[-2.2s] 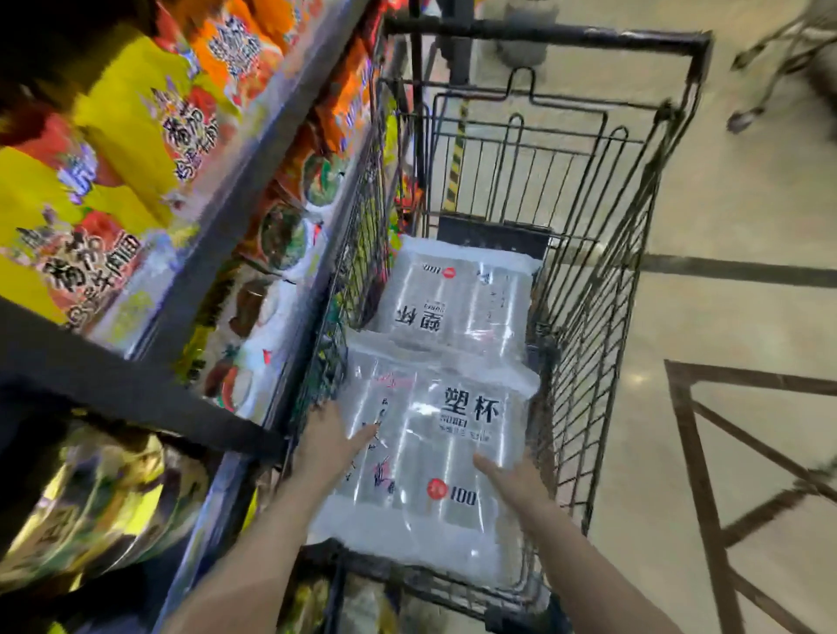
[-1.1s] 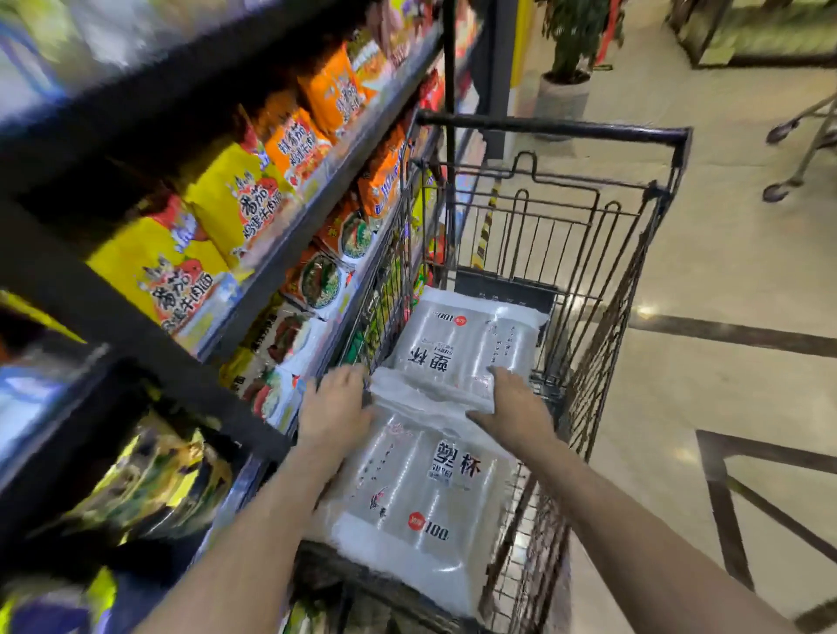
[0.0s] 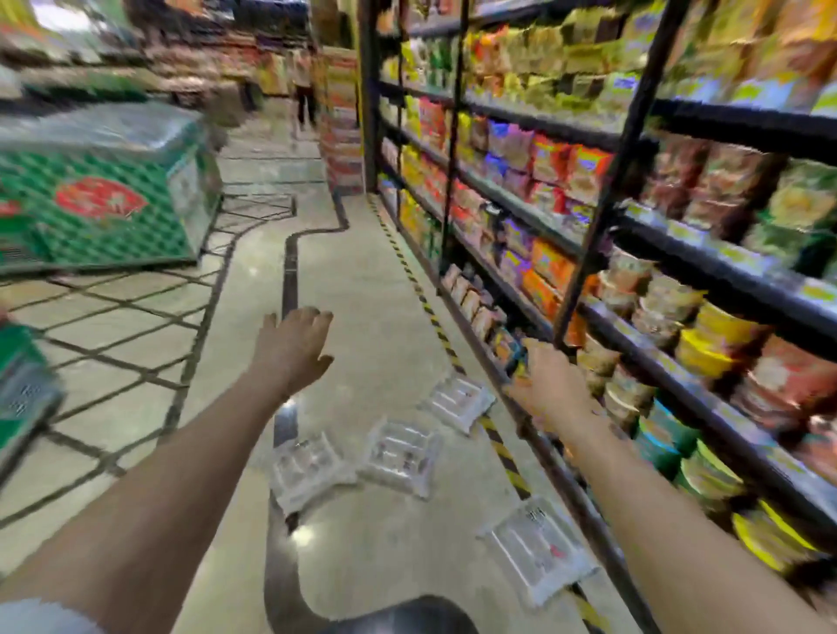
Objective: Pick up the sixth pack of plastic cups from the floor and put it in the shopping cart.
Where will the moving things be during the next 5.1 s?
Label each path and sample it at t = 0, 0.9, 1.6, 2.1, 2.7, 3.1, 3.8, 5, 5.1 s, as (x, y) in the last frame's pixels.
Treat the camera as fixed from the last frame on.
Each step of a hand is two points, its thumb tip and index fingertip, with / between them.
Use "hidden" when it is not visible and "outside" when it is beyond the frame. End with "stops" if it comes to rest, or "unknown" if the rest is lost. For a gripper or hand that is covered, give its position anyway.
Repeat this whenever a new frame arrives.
clear pack of plastic cups: (310, 471) (310, 471) (305, 469) (295, 423) (310, 227) (390, 192) (495, 430) hidden hidden
left hand: (334, 354)/(329, 312) (231, 375)/(215, 372) (282, 458)/(265, 470) (280, 412)/(257, 411) (295, 217)/(284, 202) (373, 172)/(387, 148) (507, 357)/(574, 352) unknown
right hand: (501, 384)/(523, 349) (294, 363)/(309, 348) (315, 446)/(335, 439) (310, 405)/(327, 399) (334, 214)/(357, 222) (419, 186)/(453, 197) (496, 444)/(493, 562) unknown

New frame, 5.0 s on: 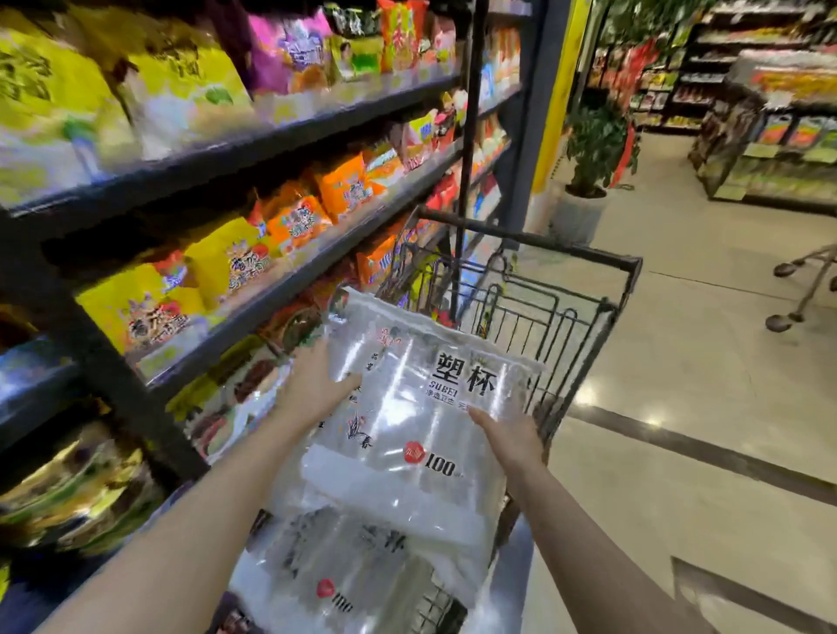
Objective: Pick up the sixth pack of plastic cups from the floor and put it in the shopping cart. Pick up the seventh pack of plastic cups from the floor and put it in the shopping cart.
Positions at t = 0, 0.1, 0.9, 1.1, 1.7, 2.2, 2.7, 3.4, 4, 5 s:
clear pack of plastic cups: (412, 425) (415, 413) (428, 414) (420, 399) (427, 396) stops
left hand: (368, 371)/(335, 347) (380, 359)/(352, 339) (402, 361)/(391, 347) (402, 340)/(395, 319) (271, 387)/(220, 345) unknown
right hand: (470, 402)/(511, 397) (470, 393)/(509, 400) (468, 383)/(506, 396) (471, 371)/(501, 355) (379, 330)/(391, 283) unknown

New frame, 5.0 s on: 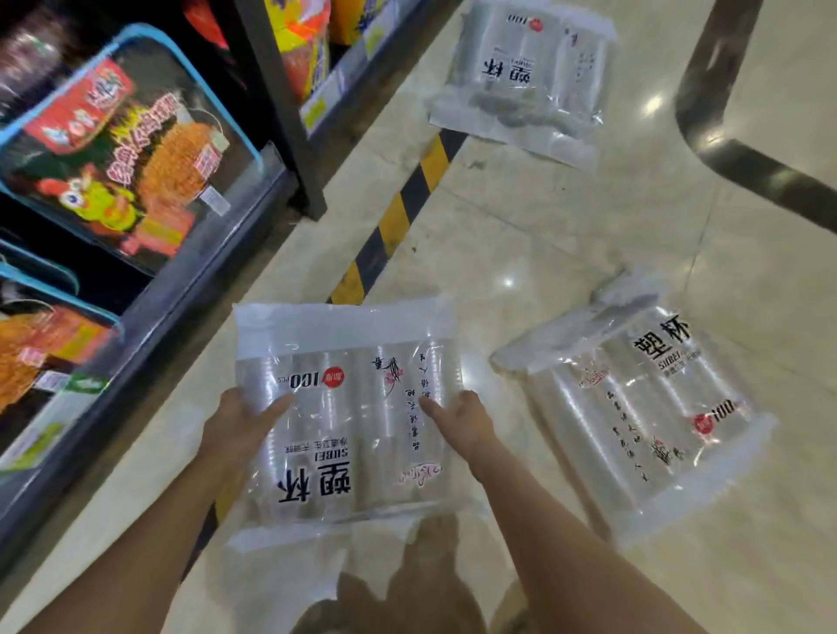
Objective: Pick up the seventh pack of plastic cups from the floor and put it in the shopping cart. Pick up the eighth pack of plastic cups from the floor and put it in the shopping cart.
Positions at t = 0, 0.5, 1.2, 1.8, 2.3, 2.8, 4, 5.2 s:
clear pack of plastic cups: (351, 418) hidden hidden hidden hidden outside outside outside

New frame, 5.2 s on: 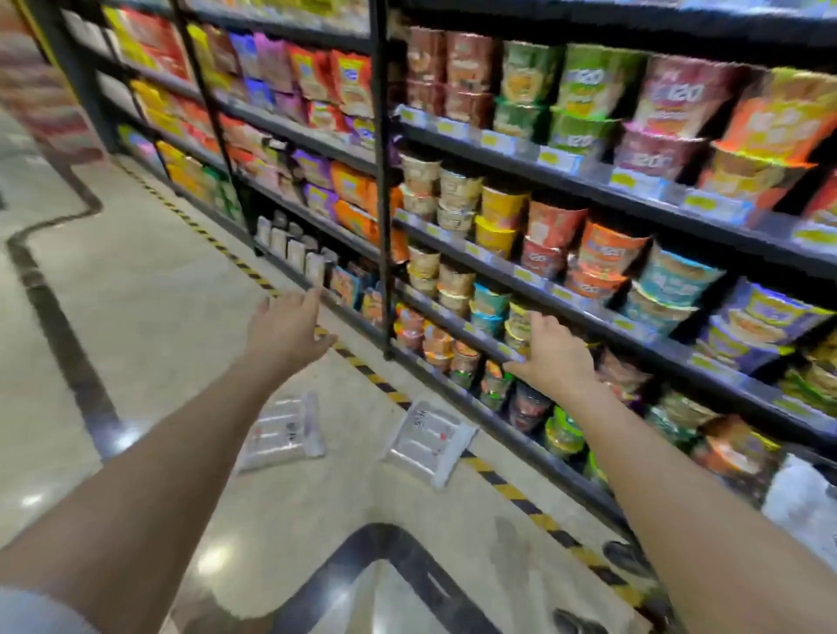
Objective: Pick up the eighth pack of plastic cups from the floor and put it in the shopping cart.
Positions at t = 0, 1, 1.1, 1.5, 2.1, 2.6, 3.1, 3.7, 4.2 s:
clear pack of plastic cups: (281, 431) (281, 431) (281, 431) (281, 431) (276, 435) (275, 428) (244, 358) (176, 376) (424, 565)
left hand: (338, 329)/(317, 283) (170, 317)/(156, 299) (183, 307)/(174, 291) (228, 310)/(237, 299) (272, 403)/(275, 392) (269, 396)/(275, 385) (226, 302)/(244, 293) (185, 273)/(226, 255) (412, 399)/(471, 371)
right hand: (503, 359)/(529, 314) (261, 313)/(277, 293) (264, 309)/(281, 293) (265, 340)/(291, 341) (276, 443)/(288, 463) (277, 431)/(289, 451) (217, 362)/(237, 399) (24, 396)/(7, 507) outside

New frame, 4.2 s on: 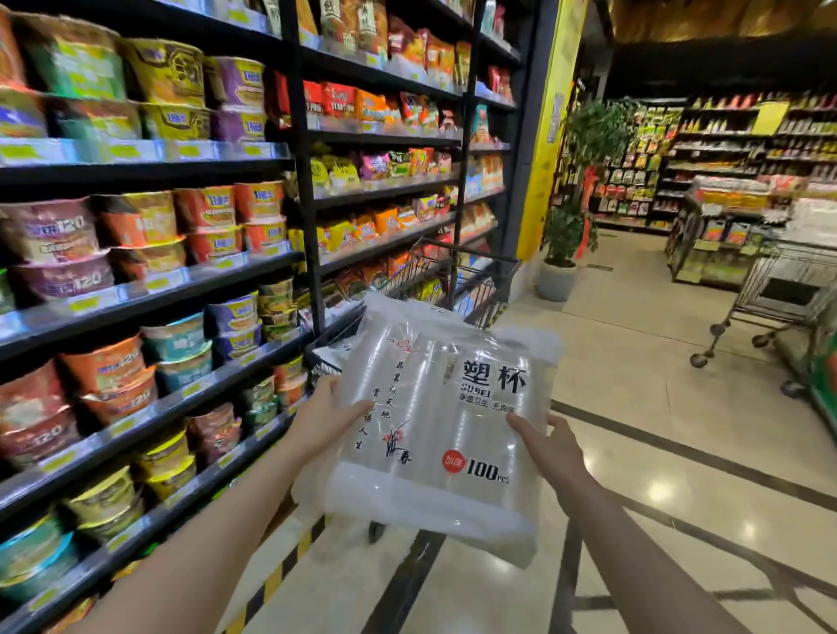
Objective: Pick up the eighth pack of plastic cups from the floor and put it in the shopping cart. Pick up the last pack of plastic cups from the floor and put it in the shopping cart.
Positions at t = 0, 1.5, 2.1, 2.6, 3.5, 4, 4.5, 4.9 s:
clear pack of plastic cups: (438, 425) (372, 327) (366, 327) stops
left hand: (376, 399)/(348, 381) (358, 326)/(349, 323) (365, 284)/(361, 275) (297, 301)/(279, 282) outside outside outside outside
right hand: (506, 411)/(535, 412) (396, 341)/(416, 360) (416, 292)/(430, 282) (364, 288)/(365, 270) (266, 535)/(242, 506) (164, 603)/(131, 598) outside outside

